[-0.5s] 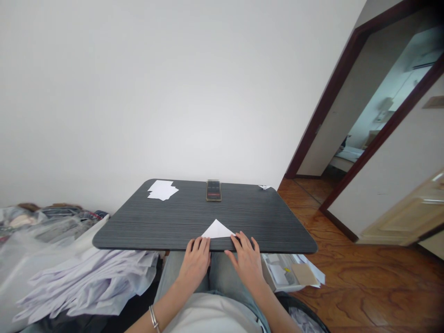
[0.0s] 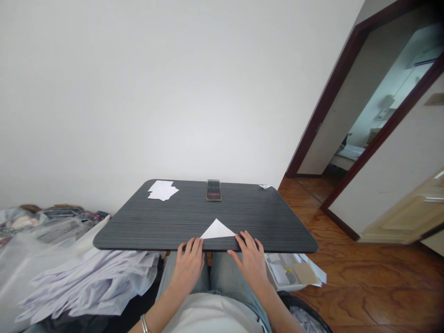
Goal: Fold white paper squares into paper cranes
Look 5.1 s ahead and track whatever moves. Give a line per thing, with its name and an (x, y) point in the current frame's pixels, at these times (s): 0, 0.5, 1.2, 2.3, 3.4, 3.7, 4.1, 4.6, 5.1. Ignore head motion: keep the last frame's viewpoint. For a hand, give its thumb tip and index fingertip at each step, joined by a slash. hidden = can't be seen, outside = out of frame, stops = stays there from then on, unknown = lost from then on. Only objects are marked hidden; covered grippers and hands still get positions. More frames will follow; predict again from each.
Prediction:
left hand: (201, 252)/(204, 241) (201, 253)/(203, 237) (210, 250)/(218, 239) (209, 242)/(209, 232) (216, 238)/(215, 240) (215, 237)/(215, 240) (213, 236)/(213, 238) (199, 235)/(201, 236) (206, 231)/(206, 226)
right hand: (232, 249)/(236, 235) (232, 249)/(236, 236) (232, 249)/(236, 235) (233, 249)/(235, 236) (223, 237)/(221, 241) (229, 237)/(227, 241) (237, 236)/(234, 240) (242, 233)/(239, 239) (240, 240)/(233, 241)

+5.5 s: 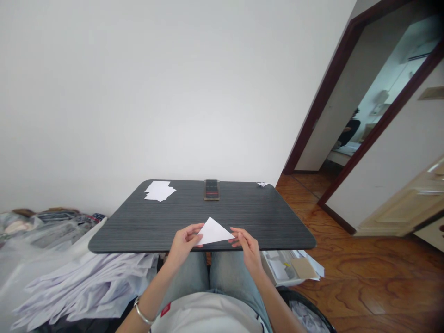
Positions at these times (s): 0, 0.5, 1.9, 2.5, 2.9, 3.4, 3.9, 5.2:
white paper square: (213, 232) (213, 234) (212, 239) (219, 240) (218, 239) (220, 243) (219, 246) (218, 234)
left hand: (205, 235)/(205, 225) (206, 235)/(208, 226) (208, 236)/(200, 241) (209, 237)/(211, 239) (206, 238)/(211, 237) (207, 239)/(210, 236) (215, 252)/(217, 243) (211, 237)/(202, 247)
right hand: (240, 234)/(230, 230) (230, 239)/(226, 231) (231, 239)/(225, 243) (230, 238)/(231, 240) (228, 241)/(224, 234) (228, 247)/(227, 241) (226, 250)/(226, 244) (230, 238)/(230, 248)

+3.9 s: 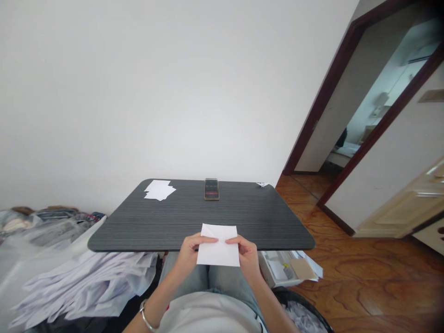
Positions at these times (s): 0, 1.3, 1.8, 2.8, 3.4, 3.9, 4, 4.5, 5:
white paper square: (219, 245) (218, 233) stops
left hand: (215, 251)/(217, 242) (211, 237)/(202, 246) (217, 239)/(215, 233) (220, 243)/(214, 233) (213, 235)/(210, 235) (213, 235)/(205, 241) (212, 235)/(205, 241) (217, 239)/(209, 230) (217, 238)/(208, 226)
right hand: (226, 249)/(226, 244) (230, 237)/(230, 248) (228, 238)/(229, 248) (228, 239)/(231, 248) (229, 238)/(232, 247) (230, 239)/(233, 248) (230, 239)/(233, 248) (229, 240)/(232, 248) (230, 237)/(234, 229)

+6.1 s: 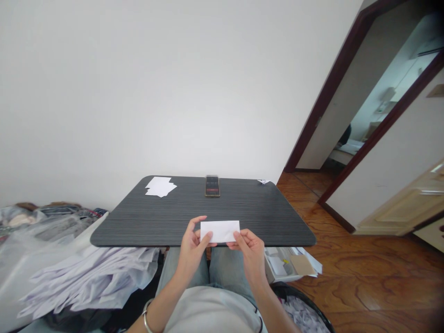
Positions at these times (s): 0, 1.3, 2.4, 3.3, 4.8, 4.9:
left hand: (215, 232)/(206, 218) (220, 241)/(210, 221) (217, 239)/(215, 245) (216, 241)/(218, 242) (212, 240)/(210, 245) (208, 237)/(204, 244)
right hand: (235, 231)/(233, 237) (233, 232)/(232, 239) (234, 230)/(233, 237) (219, 242)/(220, 245) (225, 238)/(226, 246) (228, 235)/(229, 244)

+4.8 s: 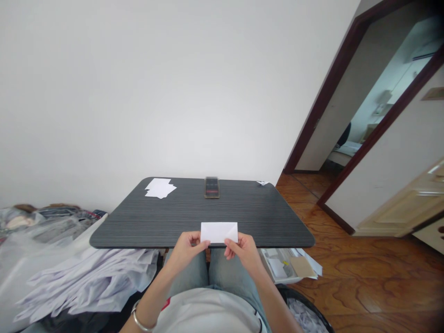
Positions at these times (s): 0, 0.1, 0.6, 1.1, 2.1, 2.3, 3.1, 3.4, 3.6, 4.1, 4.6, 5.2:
left hand: (211, 242)/(210, 247) (207, 239)/(204, 245) (202, 227)/(201, 240) (211, 237)/(210, 236) (211, 237)/(212, 241) (210, 237)/(212, 241) (207, 242)/(211, 243) (208, 240)/(209, 242) (211, 239)/(208, 244) (212, 237)/(209, 242) (216, 240)/(217, 239) (217, 237)/(215, 235)
right hand: (224, 239)/(226, 247) (227, 237)/(229, 245) (226, 238)/(227, 247) (225, 239)/(224, 242) (229, 242)/(225, 242) (229, 241)/(226, 244) (227, 245)/(227, 246) (223, 246)/(226, 245) (224, 240)/(224, 240) (226, 236)/(223, 233) (225, 236)/(220, 233) (224, 236)/(220, 239)

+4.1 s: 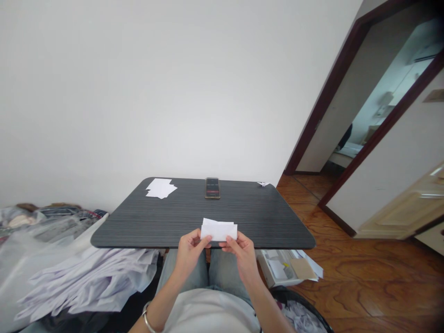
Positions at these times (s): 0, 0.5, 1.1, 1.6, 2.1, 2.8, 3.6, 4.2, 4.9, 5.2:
left hand: (212, 237)/(210, 242) (216, 241)/(218, 239) (218, 237)/(215, 235) (218, 237)/(215, 232) (217, 239)/(217, 237) (218, 237)/(217, 237) (212, 235)/(212, 241) (213, 237)/(206, 249) (223, 245)/(216, 233) (223, 244)/(216, 232)
right hand: (227, 236)/(224, 233) (226, 236)/(221, 234) (224, 236)/(221, 239) (224, 236)/(222, 240) (224, 237)/(221, 236) (225, 237)/(222, 238) (230, 236)/(225, 238) (232, 238)/(227, 243) (230, 238)/(228, 246) (229, 239)/(228, 247)

